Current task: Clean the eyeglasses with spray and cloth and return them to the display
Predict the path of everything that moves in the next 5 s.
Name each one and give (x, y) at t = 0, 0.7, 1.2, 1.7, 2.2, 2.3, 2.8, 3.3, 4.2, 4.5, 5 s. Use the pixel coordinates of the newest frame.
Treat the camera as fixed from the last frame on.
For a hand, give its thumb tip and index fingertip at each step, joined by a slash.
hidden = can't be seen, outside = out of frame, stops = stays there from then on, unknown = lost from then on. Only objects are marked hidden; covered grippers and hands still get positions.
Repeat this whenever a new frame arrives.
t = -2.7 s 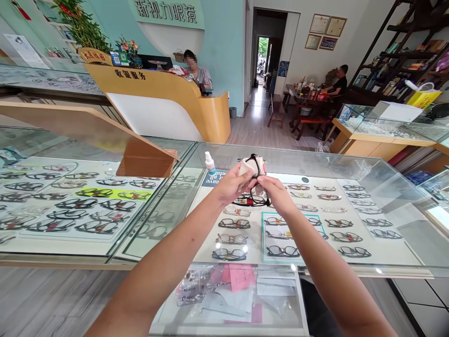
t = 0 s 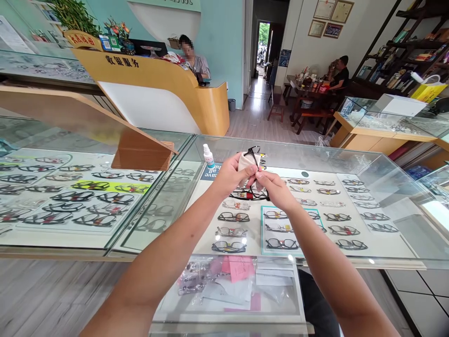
black-framed eyeglasses: (256, 170) (258, 171) (256, 172) (253, 172) (257, 172) (254, 171) (265, 166) (279, 158) stops
beige cleaning cloth: (247, 164) (249, 163) (244, 167) (246, 167) (247, 165) (245, 166) (244, 166) (248, 173) (250, 164) (250, 164) (253, 171)
left hand: (261, 168)/(256, 167) (259, 169)/(253, 165) (249, 155)/(249, 168) (255, 160)/(252, 168) (261, 169)/(257, 168) (258, 163)/(253, 169) (244, 147)/(255, 159) (253, 156)/(260, 166) (247, 153)/(251, 156) (246, 164)/(249, 158) (256, 160)/(247, 165)
right hand: (255, 172)/(249, 189) (258, 169)/(252, 187) (255, 171)/(249, 189) (254, 174)/(248, 192) (257, 171)/(250, 189) (253, 174)/(247, 191) (269, 160)/(259, 176) (282, 155)/(271, 164) (283, 155)/(272, 159) stops

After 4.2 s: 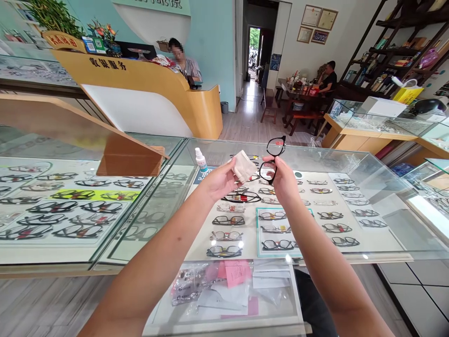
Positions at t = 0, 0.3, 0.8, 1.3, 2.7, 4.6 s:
black-framed eyeglasses: (272, 159) (273, 159) (272, 159) (271, 159) (259, 163) (258, 163)
beige cleaning cloth: (243, 167) (243, 166) (246, 174) (245, 171) (252, 174) (249, 175)
left hand: (240, 156)/(244, 159) (239, 167)/(242, 161) (249, 163)/(240, 168) (241, 160)/(239, 160) (259, 171)/(262, 178) (259, 173)/(259, 169)
right hand: (275, 157)/(265, 161) (275, 157)/(266, 161) (275, 157)/(265, 161) (272, 158)/(262, 161) (260, 164)/(250, 169) (258, 166)/(254, 177)

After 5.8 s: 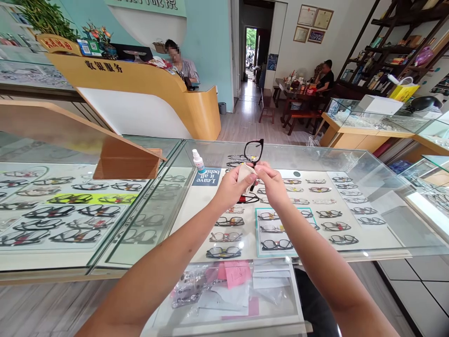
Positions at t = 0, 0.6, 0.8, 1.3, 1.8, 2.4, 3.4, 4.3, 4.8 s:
black-framed eyeglasses: (253, 164) (254, 163) (254, 166) (255, 165) (255, 164) (254, 166) (255, 164) (257, 163) (265, 159)
left hand: (258, 174)/(254, 173) (256, 174)/(255, 167) (252, 168)/(254, 167) (253, 169)/(254, 166) (256, 173)/(254, 168) (255, 172)/(254, 168) (256, 174)/(255, 167) (247, 163)/(252, 170) (242, 157)/(244, 166)
right hand: (254, 167)/(252, 178) (256, 167)/(254, 178) (254, 169)/(252, 179) (254, 169)/(253, 180) (255, 168)/(255, 182) (254, 169)/(254, 180) (256, 167)/(253, 178) (260, 165)/(256, 171) (270, 160)/(263, 161)

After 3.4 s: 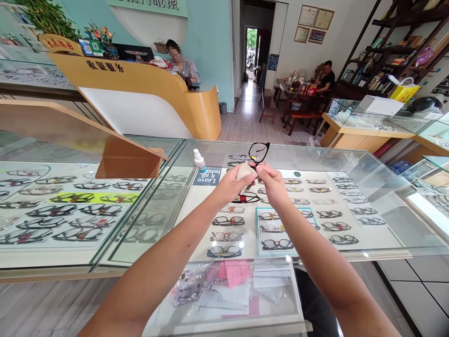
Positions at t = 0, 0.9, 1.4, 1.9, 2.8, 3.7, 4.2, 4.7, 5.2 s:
black-framed eyeglasses: (255, 164) (258, 163) (266, 159) (257, 167) (253, 171) (264, 163) (252, 166) (243, 150) (249, 66)
beige cleaning cloth: (246, 174) (243, 172) (240, 168) (233, 164) (223, 159) (163, 174) (181, 173) stops
left hand: (256, 174)/(256, 166) (248, 162)/(253, 169) (243, 157)/(244, 165) unknown
right hand: (256, 167)/(254, 177) (261, 164)/(257, 171) (271, 160)/(264, 161) (261, 166)/(255, 172) (256, 169)/(256, 180) (268, 162)/(266, 169) (259, 169)/(256, 174) (259, 166)/(276, 143) (265, 100)/(311, 46)

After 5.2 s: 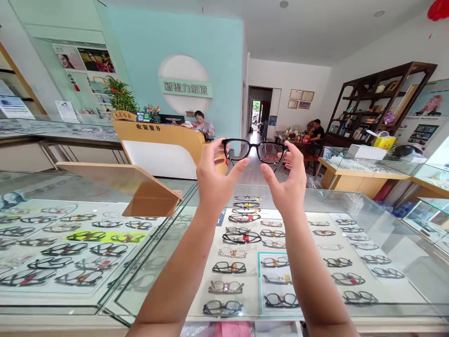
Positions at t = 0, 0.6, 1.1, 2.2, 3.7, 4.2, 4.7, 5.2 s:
left hand: (248, 158)/(227, 139) (252, 163)/(233, 145) (254, 164)/(232, 142) (255, 166)/(234, 145) (256, 166)/(234, 145) (258, 170)/(235, 146) (255, 165)/(237, 146) (256, 166)/(232, 143)
right hand: (263, 166)/(285, 142) (269, 168)/(279, 150) (269, 170)/(276, 151) (271, 168)/(282, 145) (271, 168)/(284, 143) (271, 169)/(285, 145) (270, 168)/(282, 143) (268, 169)/(277, 149)

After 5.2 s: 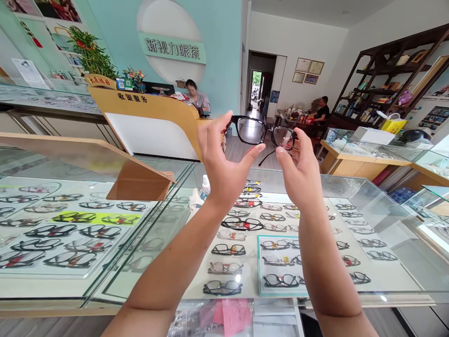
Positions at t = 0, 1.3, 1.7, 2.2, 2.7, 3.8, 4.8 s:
black-framed eyeglasses: (267, 132) (263, 175) (256, 187) (257, 186) (259, 187) (261, 200) (258, 191)
left hand: (266, 147)/(233, 113) (257, 187)/(233, 164) (251, 197)/(234, 178) (253, 196)/(233, 177) (253, 196)/(236, 178) (254, 205)/(247, 182) (257, 200)/(254, 202)
right hand: (279, 151)/(292, 125) (297, 172)/(290, 167) (280, 183)/(274, 181) (282, 183)/(277, 187) (284, 182)/(277, 184) (266, 196)/(261, 199) (260, 196)/(259, 197)

